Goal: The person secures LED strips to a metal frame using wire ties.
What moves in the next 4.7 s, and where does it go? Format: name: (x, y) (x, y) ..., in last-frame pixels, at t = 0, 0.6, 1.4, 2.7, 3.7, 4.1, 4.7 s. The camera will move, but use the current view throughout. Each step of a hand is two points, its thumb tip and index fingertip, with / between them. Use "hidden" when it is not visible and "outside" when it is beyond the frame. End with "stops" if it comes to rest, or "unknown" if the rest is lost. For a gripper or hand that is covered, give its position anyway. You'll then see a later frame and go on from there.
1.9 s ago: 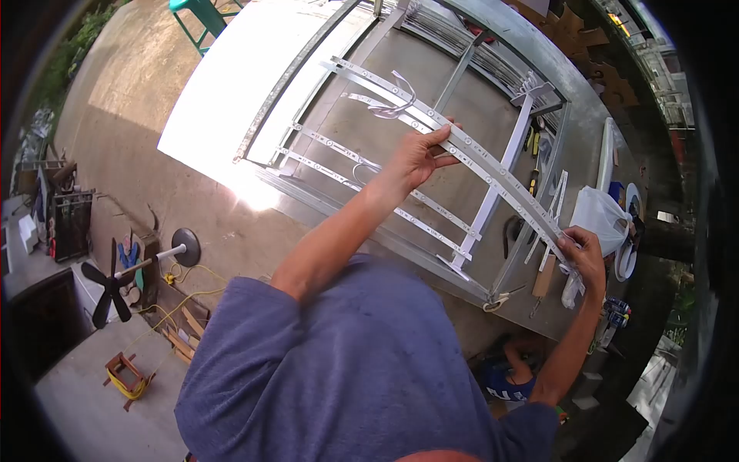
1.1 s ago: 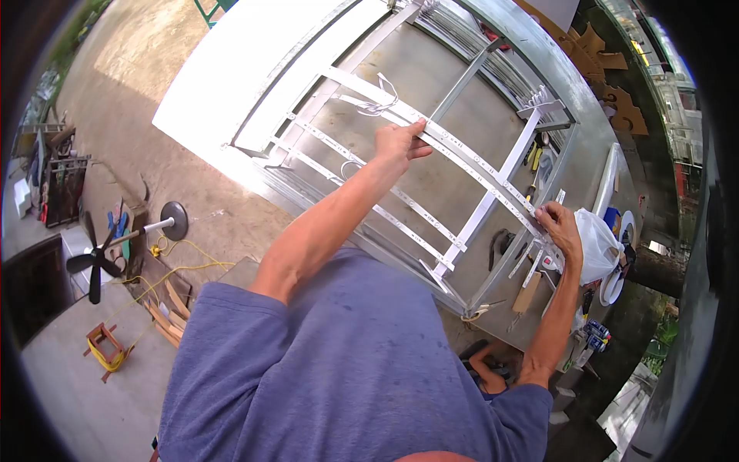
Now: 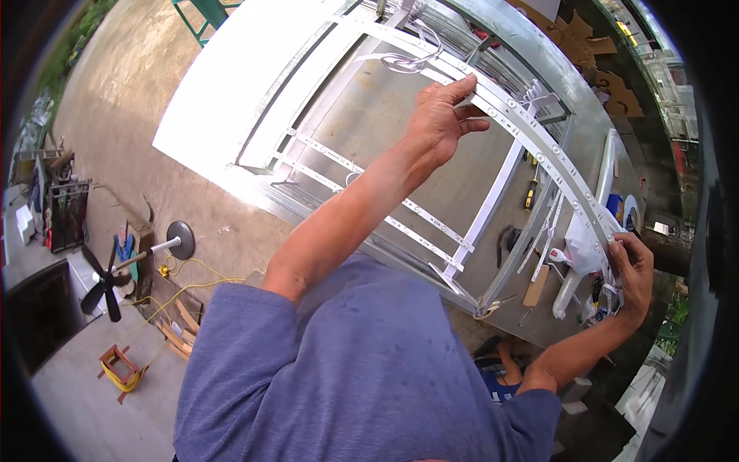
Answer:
bunch of long wired LED strips: (508, 113) (472, 148) (457, 127) (421, 148) (419, 135) (423, 129) (412, 121)
left hand: (471, 76)/(474, 83) (447, 121)/(450, 124) (343, 66)/(348, 70) (309, 69)/(317, 66) (329, 78)/(332, 79) (366, 107)/(367, 107) (375, 109)/(374, 121)
right hand: (613, 243)/(612, 244) (564, 239)/(563, 245) (496, 142)/(498, 140) (440, 136)/(439, 140) (474, 135)/(474, 138) (468, 148)/(471, 141) (465, 136)/(468, 127)

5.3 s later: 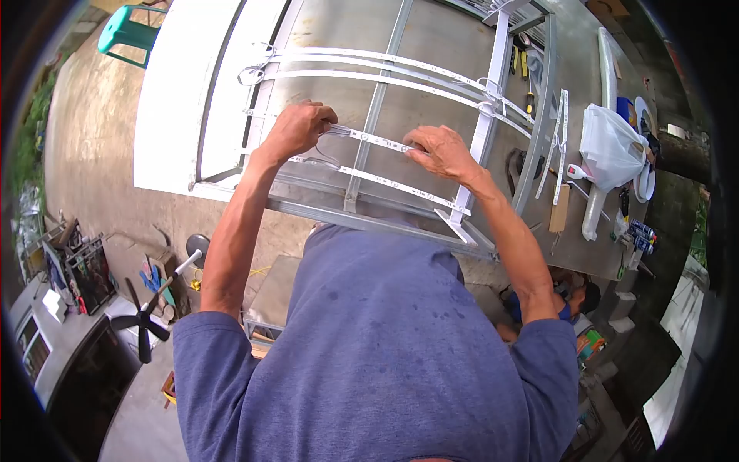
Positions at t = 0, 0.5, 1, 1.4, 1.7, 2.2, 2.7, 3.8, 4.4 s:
bunch of long wired LED strips: (387, 68) (387, 68) (383, 71) (383, 71) (377, 68) (392, 75) (413, 89) (455, 76) (454, 87)
left hand: (327, 125)/(332, 120) (327, 115)/(329, 109) (338, 97)/(344, 74) (314, 74)/(326, 65) (308, 64)/(321, 53) (358, 80)/(383, 69) (373, 90)/(371, 82) (395, 77)/(381, 79) (391, 77)/(387, 76)
right hand: (410, 154)/(408, 144) (428, 108)/(430, 100) (436, 104)/(439, 93) (439, 102)/(444, 91) (430, 104)/(435, 92) (481, 130)/(489, 116) (566, 82)/(562, 76) (567, 116)/(563, 111) (537, 148)/(536, 141)

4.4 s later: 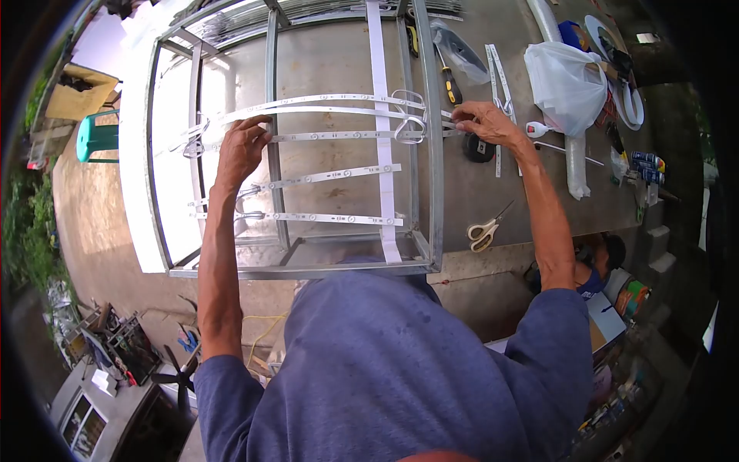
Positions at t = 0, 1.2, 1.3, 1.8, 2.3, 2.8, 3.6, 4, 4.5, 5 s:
bunch of long wired LED strips: (329, 113) (310, 104) (311, 105) (271, 118) (268, 110) (261, 111) (263, 111) (256, 105) (256, 104) (263, 103)
left hand: (268, 136)/(267, 135) (246, 134)/(237, 124) (221, 146)/(209, 140) (171, 151)/(169, 161) (174, 132)/(177, 137) (171, 137)/(174, 136) (166, 132)/(173, 134) (162, 131)/(168, 128) stops
right hand: (455, 127)/(456, 119) (481, 118)/(474, 111) (486, 120)/(479, 113) (406, 92)/(404, 85) (302, 110)/(294, 94) (298, 108)/(291, 101) (297, 104)/(295, 92) (288, 75)/(292, 71) (290, 77)/(294, 71) (294, 70)/(298, 60)

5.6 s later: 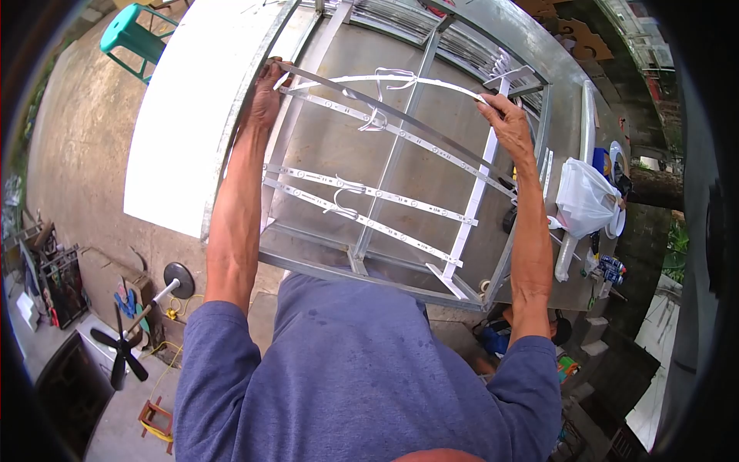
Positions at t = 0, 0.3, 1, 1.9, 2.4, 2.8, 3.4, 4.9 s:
bunch of long wired LED strips: (416, 117) (418, 115) (422, 120) (430, 128) (424, 136) (431, 135) (430, 129) hidden
left hand: (276, 65)/(279, 59) (281, 59)/(287, 55) (300, 57)/(303, 60) (303, 89)/(304, 81) (310, 102)/(277, 88) (359, 123)/(356, 121) (349, 128)/(344, 123) unknown
right hand: (479, 105)/(480, 98) (479, 106)/(481, 100) (466, 126)/(468, 137) (465, 131)/(468, 143) (463, 145)/(465, 148) (463, 152)/(459, 147) (463, 139)/(464, 141) unknown

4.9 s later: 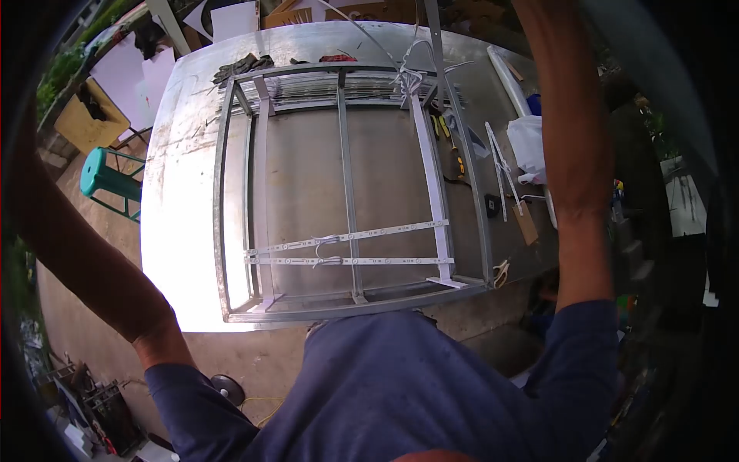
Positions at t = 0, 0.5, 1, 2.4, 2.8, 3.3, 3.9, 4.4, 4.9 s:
bunch of long wired LED strips: hidden (253, 1) (296, 149) (345, 185) (349, 160) (346, 162) (346, 158) (348, 149) (348, 147)

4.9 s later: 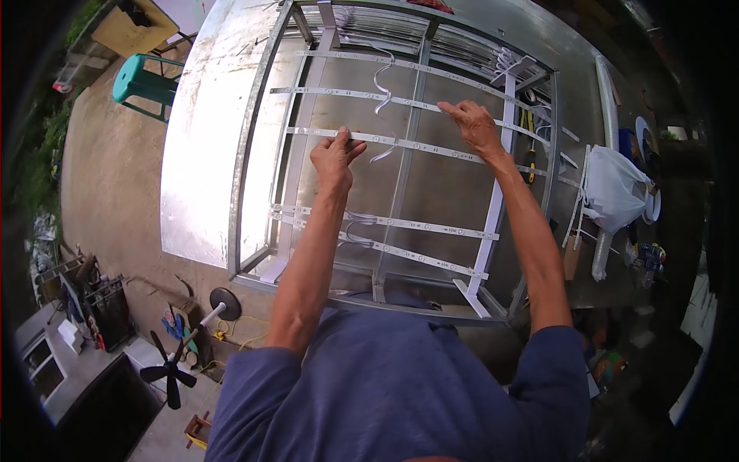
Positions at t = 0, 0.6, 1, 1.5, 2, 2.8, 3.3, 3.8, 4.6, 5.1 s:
bunch of long wired LED strips: (418, 106) (425, 98) (420, 107) (440, 112) stops
short white LED strip: (387, 222) (387, 222) (387, 222) (383, 218) (388, 206) (396, 199) (398, 200) (399, 202) (400, 197) (396, 196)
short white LED strip: (381, 247) (381, 247) (381, 247) (377, 244) (377, 240) (381, 239) (383, 237) (385, 239) (396, 222) (383, 222)
left hand: (343, 126)/(346, 134) (342, 127)/(346, 134) (341, 128)/(349, 135) (336, 243)/(341, 229) (339, 243)/(343, 233) (337, 237)/(341, 236) (338, 235)/(345, 230) (342, 245)/(348, 230) (384, 240)/(384, 229) (400, 243)/(403, 234)
right hand: (454, 116)/(441, 105) (456, 105)/(442, 93) (451, 136)/(445, 123) (413, 234)/(414, 223) (421, 227)/(420, 211) (425, 220)/(427, 211) stops

